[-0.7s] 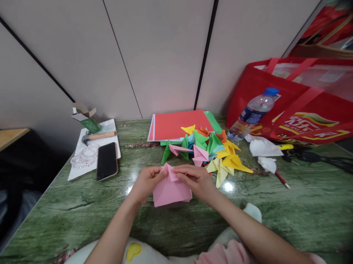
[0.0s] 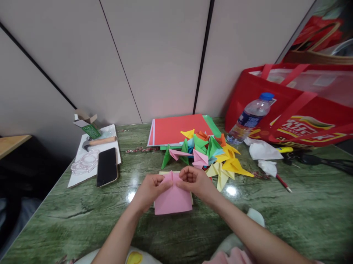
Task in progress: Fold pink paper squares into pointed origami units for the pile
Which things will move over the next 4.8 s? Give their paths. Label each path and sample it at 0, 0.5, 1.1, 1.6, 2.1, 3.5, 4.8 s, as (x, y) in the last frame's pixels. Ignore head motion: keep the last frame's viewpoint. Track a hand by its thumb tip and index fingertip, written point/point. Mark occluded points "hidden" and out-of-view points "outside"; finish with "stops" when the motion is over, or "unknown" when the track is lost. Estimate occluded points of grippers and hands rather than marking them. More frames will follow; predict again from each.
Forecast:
pink origami paper: (173, 195) (174, 197) (174, 197) (178, 199) (179, 200) (177, 198) (175, 196)
left hand: (175, 182)/(170, 192) (175, 183)/(170, 193) (178, 184)/(170, 194) (183, 189)/(165, 195) (183, 189)/(169, 196) (180, 185)/(171, 193) (178, 183)/(176, 189)
right hand: (175, 186)/(181, 178) (175, 186)/(180, 177) (175, 182)/(174, 179) (176, 178)/(177, 181) (183, 170)/(181, 178) (177, 181)/(179, 183) (176, 180)/(181, 184)

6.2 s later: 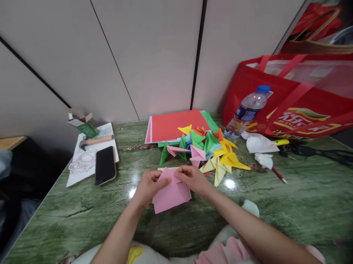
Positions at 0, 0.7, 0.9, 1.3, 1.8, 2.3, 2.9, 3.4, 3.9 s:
pink origami paper: (171, 191) (169, 188) (169, 187) (167, 183) (173, 176) (172, 174) (174, 161) (176, 158) (176, 157)
left hand: (174, 179)/(171, 185) (170, 177)/(166, 183) (168, 175)/(165, 181) (166, 172)/(165, 177) (168, 173)/(159, 156) (168, 175)/(168, 170) (167, 176)/(169, 173) (169, 174)/(168, 166) (166, 173)/(162, 162)
right hand: (176, 175)/(178, 179) (179, 175)/(176, 176) (179, 175)/(176, 174) (180, 169)/(175, 168) (180, 170)/(178, 171) (183, 172)/(175, 171) (179, 173)/(178, 173) (177, 172)/(180, 174) (178, 170)/(181, 172)

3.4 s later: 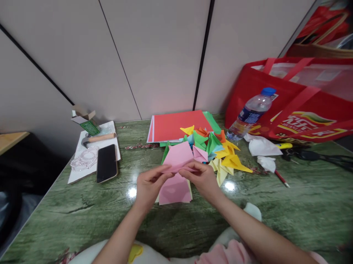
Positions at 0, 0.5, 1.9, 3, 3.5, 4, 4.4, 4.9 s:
left hand: (172, 174)/(171, 166) (168, 172)/(164, 162) (169, 172)/(167, 168) stops
right hand: (179, 171)/(183, 174) (180, 169)/(183, 172) (180, 169)/(183, 173) (179, 171)/(183, 173) (179, 171)/(184, 173) (180, 171)/(184, 173) (180, 171)/(186, 169) (180, 170)/(189, 158)

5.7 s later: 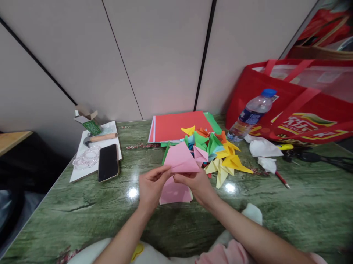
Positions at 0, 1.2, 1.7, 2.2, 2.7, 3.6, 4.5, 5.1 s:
pink origami paper: (180, 159) (180, 159) (167, 151) (171, 155) (180, 165) (178, 166) (183, 204) (176, 187)
left hand: (172, 171)/(170, 167) (172, 172)/(170, 163) (158, 164)/(155, 156) (163, 166)/(161, 159) (171, 173)/(172, 165) (170, 169)/(171, 178) (182, 187)/(169, 193) (176, 173)/(174, 184)
right hand: (175, 177)/(177, 164) (180, 169)/(179, 169) (199, 152)/(197, 152) (187, 164)/(188, 158) (182, 173)/(185, 155) (183, 169)/(184, 158) (177, 179)/(179, 185) (179, 173)/(177, 172)

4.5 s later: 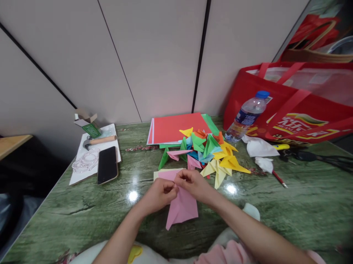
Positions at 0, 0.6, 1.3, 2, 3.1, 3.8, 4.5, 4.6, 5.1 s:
pink origami paper: (181, 205) (174, 188) (171, 188) (170, 188) (172, 188) (172, 189) (171, 190) (171, 190) (175, 190)
left hand: (180, 188)/(168, 194) (174, 174)/(172, 185) (172, 171)/(174, 175) (172, 172)/(176, 177) (174, 178)/(173, 176) (175, 179)/(173, 177) (176, 181)/(173, 178) (177, 182)/(173, 179) (179, 184)/(173, 177)
right hand: (175, 180)/(177, 185) (177, 174)/(175, 173) (176, 176)/(167, 170) (173, 183)/(174, 176) (173, 184)/(177, 177) (173, 185)/(173, 178) (173, 187)/(172, 180) (173, 187)/(173, 180) (175, 177)/(175, 174)

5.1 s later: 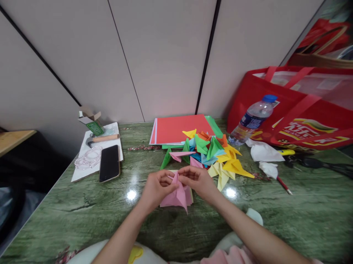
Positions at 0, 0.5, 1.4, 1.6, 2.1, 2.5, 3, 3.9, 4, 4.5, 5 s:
pink origami paper: (178, 191) (178, 193) (178, 200) (179, 200) (179, 195) stops
left hand: (182, 186)/(176, 178) (181, 188)/(176, 182) (182, 193)/(176, 185) (183, 194)/(177, 187) (182, 189)/(175, 183) (181, 184)/(173, 180) (181, 180)/(177, 187) (177, 172)/(172, 187) (175, 171)/(170, 187) (175, 172)/(171, 184) (176, 175)/(171, 186)
right hand: (178, 179)/(178, 175) (178, 177)/(180, 181) (179, 176)/(181, 181) (178, 175)/(183, 183) (178, 178)/(182, 183) (177, 178)/(178, 180) (177, 177)/(179, 179) (176, 179)/(179, 182) stops

